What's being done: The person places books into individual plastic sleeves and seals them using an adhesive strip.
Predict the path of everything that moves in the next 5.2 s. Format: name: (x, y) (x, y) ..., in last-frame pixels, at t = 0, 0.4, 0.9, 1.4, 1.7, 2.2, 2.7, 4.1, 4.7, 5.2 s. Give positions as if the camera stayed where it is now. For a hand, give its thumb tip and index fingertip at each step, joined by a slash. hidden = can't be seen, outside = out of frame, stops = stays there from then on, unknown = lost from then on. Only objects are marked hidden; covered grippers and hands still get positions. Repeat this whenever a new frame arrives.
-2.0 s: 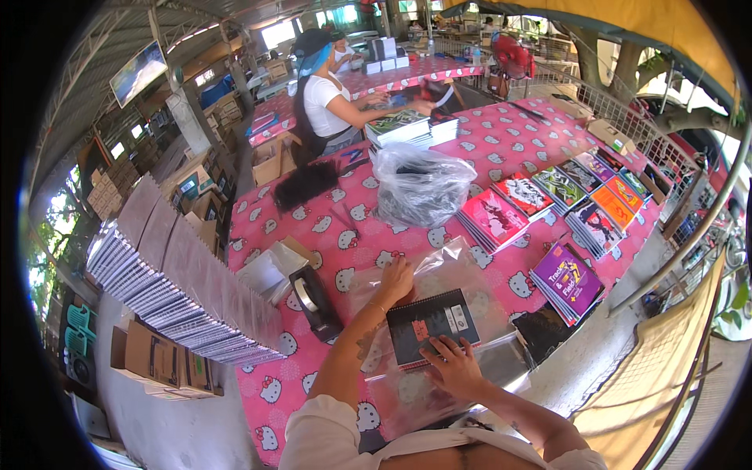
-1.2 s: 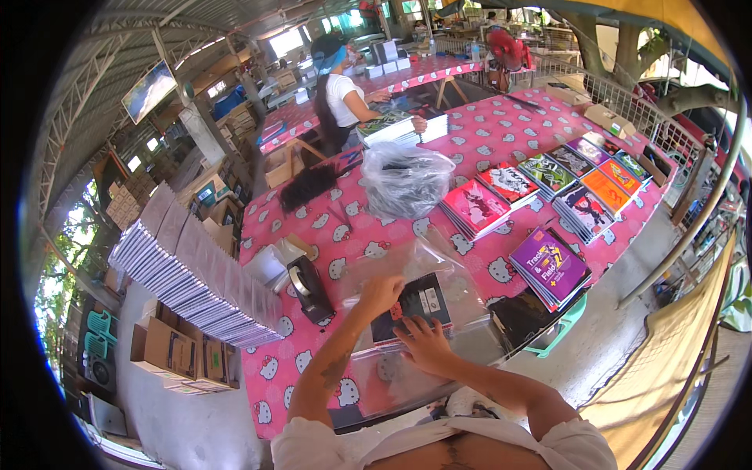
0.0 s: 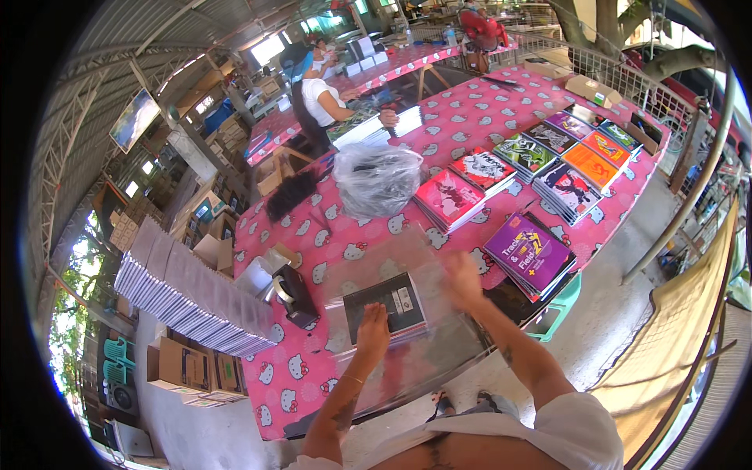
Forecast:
stack of spiral notebooks with purple cover: (385, 310) (392, 303) (392, 304) (389, 307) (388, 308) (390, 307) (378, 306) (361, 304) (371, 308) (370, 307)
clear plastic wrapping sheet: (388, 309) (395, 302) (396, 304) (392, 306) (391, 307) (392, 306) (370, 296) (352, 284) (364, 286) (360, 289)
left hand: (387, 315)/(386, 305) (387, 324)/(383, 308) (298, 300)/(299, 300) (313, 320)/(316, 320) (391, 306)/(390, 310) (409, 332)/(397, 319) (338, 320)/(337, 311) (326, 283)/(327, 278) (355, 280)/(357, 273) (341, 292)/(336, 266)
right hand: (433, 292)/(430, 268) (413, 330)/(405, 308) (417, 335)/(408, 312) (417, 335)/(407, 311) (416, 337)/(408, 315) (396, 306)/(391, 286) (387, 252)/(399, 268) (344, 243)/(345, 231) (390, 315)/(366, 297) (355, 255)/(351, 247)

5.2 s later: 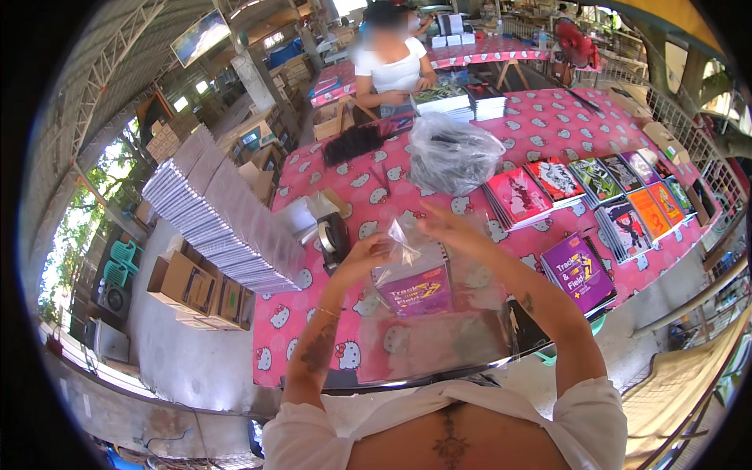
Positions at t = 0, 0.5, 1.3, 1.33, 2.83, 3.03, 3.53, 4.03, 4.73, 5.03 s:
stack of spiral notebooks with purple cover: (415, 284) (417, 285) (414, 284) (413, 285) (416, 283) (410, 284) (413, 281) (412, 289) (437, 283) (432, 286)
clear plastic wrapping sheet: (410, 263) (414, 270) (411, 271) (410, 271) (416, 273) (409, 274) (413, 270) (412, 283) (435, 274) (428, 269)
left hand: (388, 262)/(389, 233) (393, 261)/(396, 252) (391, 263)/(396, 255) (391, 265)/(396, 255) (335, 259)/(336, 259) (333, 275)/(335, 275) (406, 248)/(404, 243) (428, 258)/(415, 233) (395, 291)/(384, 269) (354, 246)/(355, 239)
right hand: (418, 229)/(413, 219) (428, 262)/(411, 235) (415, 253)/(401, 222) (420, 260)/(406, 226) (426, 254)/(425, 245) (423, 253)/(423, 246) (423, 254)/(423, 243) (429, 250)/(431, 226) (458, 281)/(458, 259) (469, 236)/(468, 216)

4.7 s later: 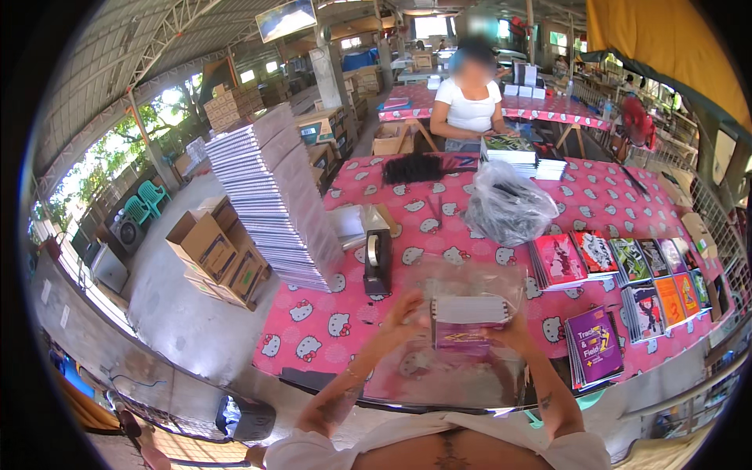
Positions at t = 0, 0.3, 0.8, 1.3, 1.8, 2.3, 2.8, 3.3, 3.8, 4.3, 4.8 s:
stack of spiral notebooks with purple cover: (470, 322) (469, 323) (454, 325) (457, 324) (463, 325) (473, 324) (469, 324) (478, 326) (475, 319) (458, 318) (464, 320)
clear plastic wrapping sheet: (470, 314) (469, 307) (454, 318) (457, 315) (467, 312) (477, 306) (471, 310) (479, 317) (476, 310) (460, 313) (465, 316)
left hand: (427, 320)/(420, 296) (400, 267)/(401, 261) (373, 287)/(373, 287) (440, 291)/(448, 280) (470, 303)/(475, 300) (469, 321)/(474, 282) (453, 293)/(457, 275) (450, 326)/(460, 303) (452, 307)/(460, 277) (372, 275)/(364, 273) (350, 286)/(350, 287)
right hand: (487, 325)/(491, 305) (516, 286)/(518, 268) (453, 310)/(458, 296) (438, 315)/(442, 295) (480, 346)/(476, 317) (484, 307)/(482, 283) (473, 277)/(469, 267) (480, 327)/(477, 308) (481, 300)/(480, 286) (474, 300)/(476, 291) (476, 304)/(472, 269)

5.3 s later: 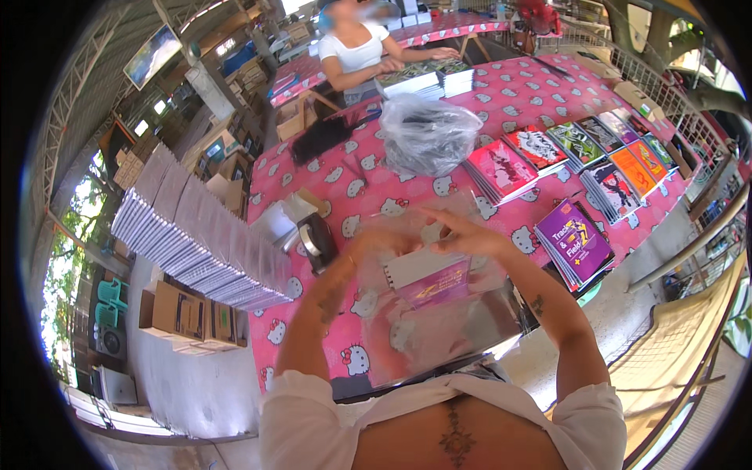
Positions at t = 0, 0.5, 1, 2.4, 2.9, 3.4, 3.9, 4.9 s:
stack of spiral notebooks with purple cover: (429, 276) (401, 274) (258, 344) (266, 337) stops
clear plastic wrapping sheet: (429, 271) (401, 274) (258, 344) (266, 337) stops
stack of spiral notebooks with purple cover: (573, 243) (573, 243) (565, 239) (573, 252) (622, 246) (586, 239) (584, 245) (570, 248)
left hand: (423, 250)/(420, 240) (397, 310)/(367, 285) (248, 353)/(257, 353) (553, 274)/(551, 272) (599, 274)/(608, 249) (564, 262)/(550, 227) (564, 269)/(555, 241) (557, 266)/(529, 237)
right hand: (427, 254)/(412, 211) (440, 276)/(440, 230) (558, 206)/(568, 188) (591, 246)/(581, 241) (662, 226)/(627, 216) (589, 256)/(604, 221) (584, 263)/(597, 236) (583, 259)/(592, 220)

